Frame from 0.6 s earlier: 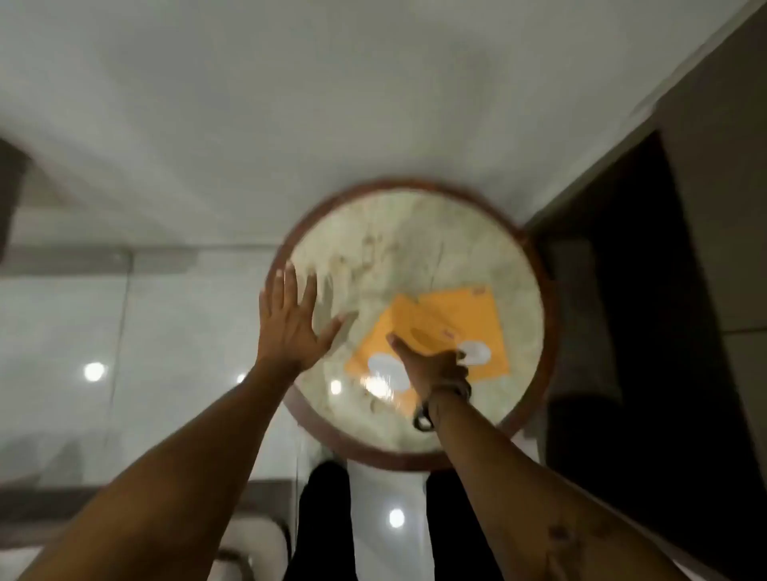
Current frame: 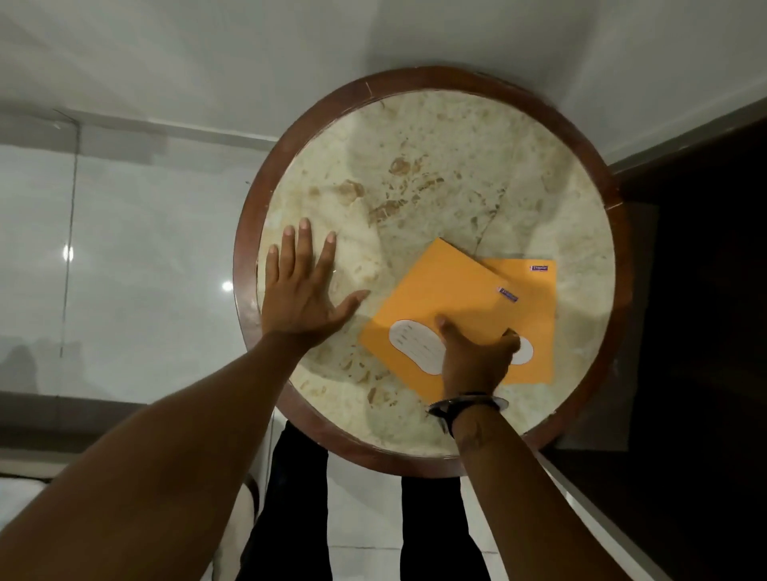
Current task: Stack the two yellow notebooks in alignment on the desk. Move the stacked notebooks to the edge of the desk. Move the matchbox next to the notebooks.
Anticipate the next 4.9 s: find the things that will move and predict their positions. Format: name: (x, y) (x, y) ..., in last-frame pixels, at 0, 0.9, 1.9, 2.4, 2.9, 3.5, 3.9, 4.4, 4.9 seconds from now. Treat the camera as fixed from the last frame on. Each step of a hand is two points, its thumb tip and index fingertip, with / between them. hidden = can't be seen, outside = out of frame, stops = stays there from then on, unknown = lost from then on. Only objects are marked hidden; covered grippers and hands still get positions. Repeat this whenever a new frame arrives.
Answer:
yellow notebook with white label: (441, 319) (429, 177) (429, 177) (429, 177) (426, 182) (477, 221) (539, 186) hidden hidden
yellow notebook with white label: (520, 319) (520, 319) (539, 244) (432, 170) (431, 178) (466, 241) (537, 182) (543, 192) (545, 191)
left hand: (361, 289)/(326, 233) (356, 288)/(321, 230) (358, 289)/(322, 234) (358, 289)/(322, 234) (385, 156)/(356, 163) (433, 238)/(403, 212) (514, 168)/(477, 181) (540, 162)/(498, 187) (493, 193)/(437, 181)
right hand: (443, 314)/(495, 327) (471, 179)/(500, 178) (572, 238)/(573, 222) (463, 159)/(471, 159) (460, 160)/(472, 172) (483, 251)/(516, 227) (553, 194)/(576, 192) (566, 179)/(579, 193) (561, 253)/(578, 241)

